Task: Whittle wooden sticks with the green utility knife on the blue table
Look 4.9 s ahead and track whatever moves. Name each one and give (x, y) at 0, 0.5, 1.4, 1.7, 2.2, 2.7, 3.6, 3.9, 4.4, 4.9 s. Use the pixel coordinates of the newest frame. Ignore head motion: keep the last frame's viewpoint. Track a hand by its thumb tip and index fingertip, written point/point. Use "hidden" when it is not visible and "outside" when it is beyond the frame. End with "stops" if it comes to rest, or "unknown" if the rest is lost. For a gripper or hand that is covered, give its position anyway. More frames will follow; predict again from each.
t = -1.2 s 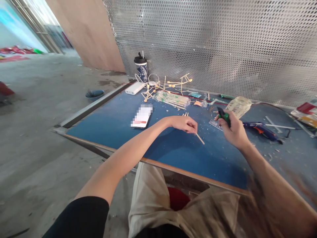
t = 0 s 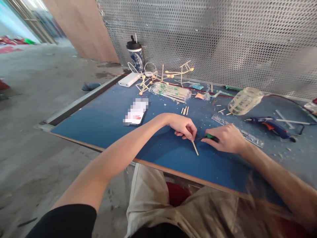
right hand: (203, 139)/(212, 140) (203, 141)/(212, 140) (205, 140)/(203, 136) (209, 137)/(202, 137) (202, 141)/(204, 142) stops

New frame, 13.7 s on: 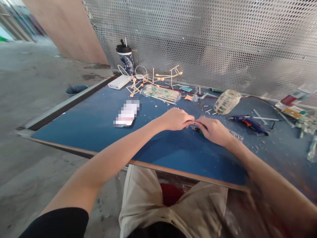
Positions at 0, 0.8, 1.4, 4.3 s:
green utility knife: (206, 132) (206, 132) (206, 132) (213, 132)
left hand: (192, 122)/(187, 127) (195, 129)/(192, 135) (189, 120)/(187, 126) (187, 117)/(185, 122)
right hand: (198, 125)/(194, 126) (201, 130)/(198, 134) (203, 135)/(202, 126) (205, 131)/(204, 134)

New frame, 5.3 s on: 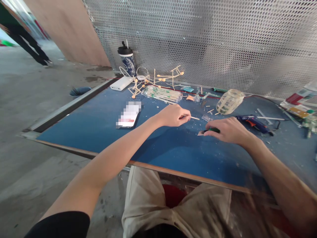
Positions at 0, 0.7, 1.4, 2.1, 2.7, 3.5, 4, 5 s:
thin wooden stick: (193, 118) (191, 109) (191, 111) (191, 112) stops
left hand: (189, 118)/(187, 122) (188, 111)/(186, 114) (187, 112)/(185, 115) (187, 113)/(186, 116) stops
right hand: (205, 133)/(209, 131) (207, 128)/(203, 127) (202, 134)/(208, 135) (201, 136)/(208, 133) (203, 138)/(209, 133) (203, 138)/(207, 135) (204, 137)/(207, 133) (203, 136)/(208, 132)

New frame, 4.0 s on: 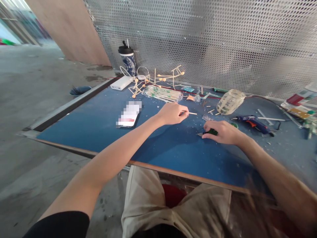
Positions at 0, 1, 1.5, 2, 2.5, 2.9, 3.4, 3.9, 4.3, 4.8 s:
green utility knife: (216, 131) (217, 130) (216, 131) (216, 132) (216, 131) (216, 131) (216, 131) (216, 131) (218, 121) (234, 115)
right hand: (204, 137)/(207, 133) (203, 136)/(208, 132) (202, 137)/(207, 133) (202, 137)/(207, 133) (201, 137)/(207, 133) (202, 137)/(207, 133) (202, 137)/(207, 133) (201, 136)/(207, 133) (205, 123)/(210, 123) (247, 101)/(241, 106)

